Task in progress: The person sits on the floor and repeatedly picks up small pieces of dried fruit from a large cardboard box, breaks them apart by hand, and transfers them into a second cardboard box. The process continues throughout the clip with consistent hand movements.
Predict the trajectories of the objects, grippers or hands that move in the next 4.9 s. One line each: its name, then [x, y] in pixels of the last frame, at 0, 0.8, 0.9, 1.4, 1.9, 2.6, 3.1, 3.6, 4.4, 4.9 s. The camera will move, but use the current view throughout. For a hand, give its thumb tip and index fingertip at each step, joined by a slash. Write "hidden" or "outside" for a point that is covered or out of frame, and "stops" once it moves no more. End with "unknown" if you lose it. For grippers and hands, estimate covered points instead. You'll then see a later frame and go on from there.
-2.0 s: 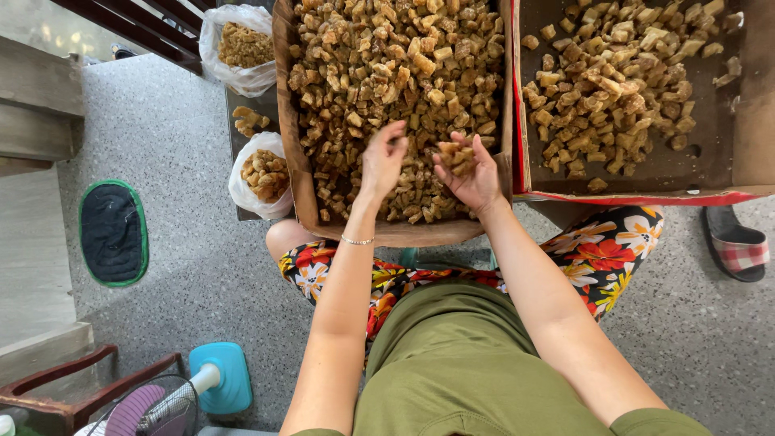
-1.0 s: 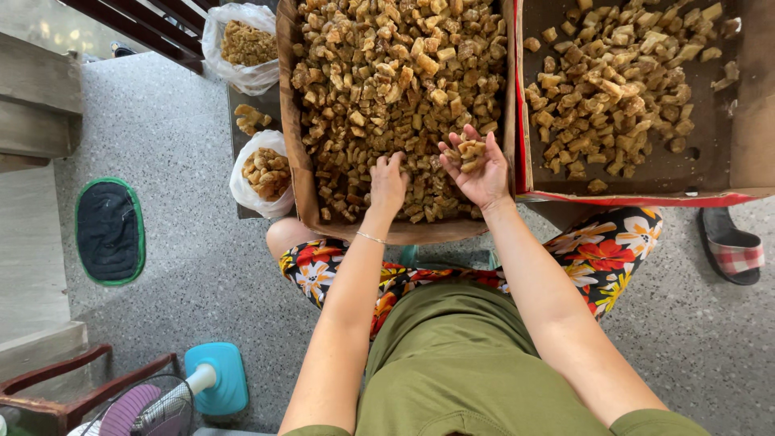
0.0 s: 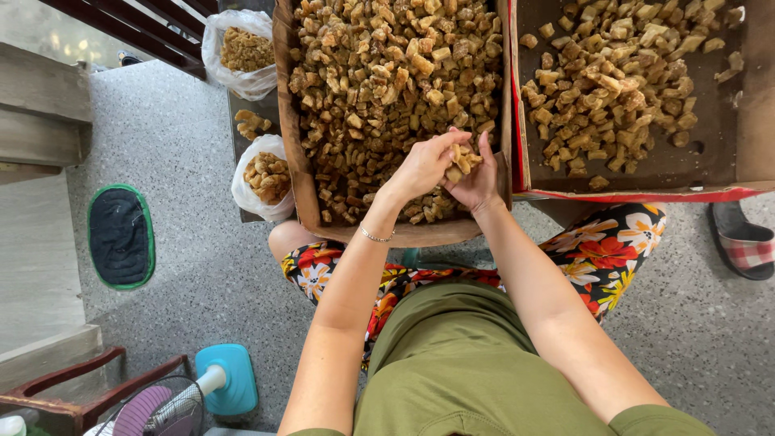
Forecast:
handful of dried fruit pieces: [463, 160] [470, 155] [470, 155] [468, 159] [461, 160] [638, 72] hidden hidden hidden hidden
handful of dried fruit pieces: hidden hidden hidden hidden hidden hidden [405, 159] [434, 164] [436, 166] [442, 171]
left hand: [456, 150]/[469, 132] [428, 176]/[419, 159] [419, 181]/[414, 165] [405, 154]/[412, 149] [415, 140]/[412, 131] [398, 170]/[381, 150] [407, 164]/[406, 153] [418, 161]/[423, 151] [420, 159]/[429, 157] [426, 155]/[439, 168]
right hand: [488, 135]/[452, 131] [490, 134]/[473, 123] [490, 134]/[473, 122] [486, 135]/[464, 121] [473, 138]/[456, 130] [693, 28]/[717, 35] [438, 149]/[435, 137] [451, 151]/[440, 157] [451, 148]/[440, 156] [460, 146]/[451, 152]

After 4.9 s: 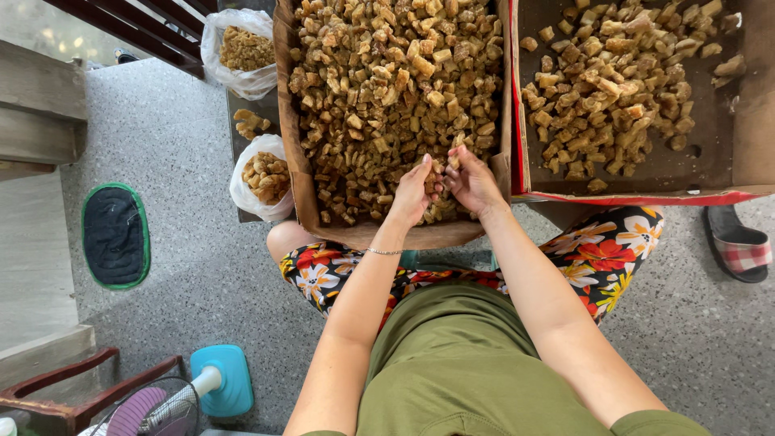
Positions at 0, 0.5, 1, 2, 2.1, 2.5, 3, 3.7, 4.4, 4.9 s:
handful of dried fruit pieces: [443, 172] [464, 183] [461, 186] [455, 192] [456, 190] [472, 184] [474, 181] [459, 183] [457, 169] [454, 170]
pale dried fruit piece: hidden hidden hidden [418, 161] [412, 161] [259, 186] hidden hidden hidden hidden
small clump of dried fruit: hidden hidden hidden hidden hidden hidden hidden [410, 158] [430, 159] hidden
left hand: [428, 155]/[440, 169] [450, 123]/[444, 99] [469, 131]/[483, 104] [418, 168]/[414, 158] [412, 169]/[409, 161] [267, 176]/[258, 176] [335, 157]/[333, 146] [415, 166]/[410, 153] [422, 144]/[428, 132] [429, 145]/[437, 131]
right hand: [462, 147]/[452, 153] [458, 146]/[453, 161] [434, 193]/[428, 191] [446, 167]/[438, 159] [447, 165]/[439, 156] [466, 160]/[457, 152] [470, 151]/[462, 148] [460, 156]/[445, 155] [475, 137]/[443, 139] [474, 137]/[437, 145]

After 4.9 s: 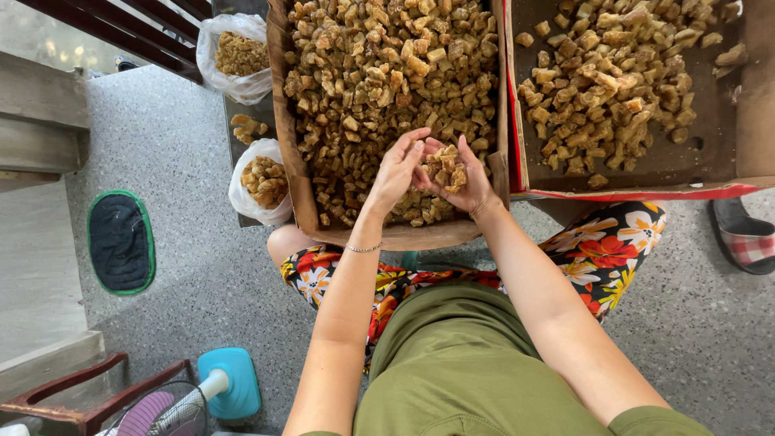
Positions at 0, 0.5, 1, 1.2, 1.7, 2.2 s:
handful of dried fruit pieces: [446, 168] [451, 164] [467, 158] [462, 165] [450, 184] [452, 178]
golden dried fruit piece: hidden hidden [417, 155] [416, 152] [433, 155] [429, 158]
left hand: [419, 144]/[427, 130] [407, 150]/[407, 130] [421, 165]/[411, 139] [411, 150]/[410, 142] [423, 149]/[425, 164] [409, 150]/[423, 152]
right hand: [465, 134]/[429, 144] [476, 134]/[441, 131] [486, 133]/[468, 133] [472, 135]/[461, 140] [438, 156]/[431, 157] [447, 149]/[443, 149]

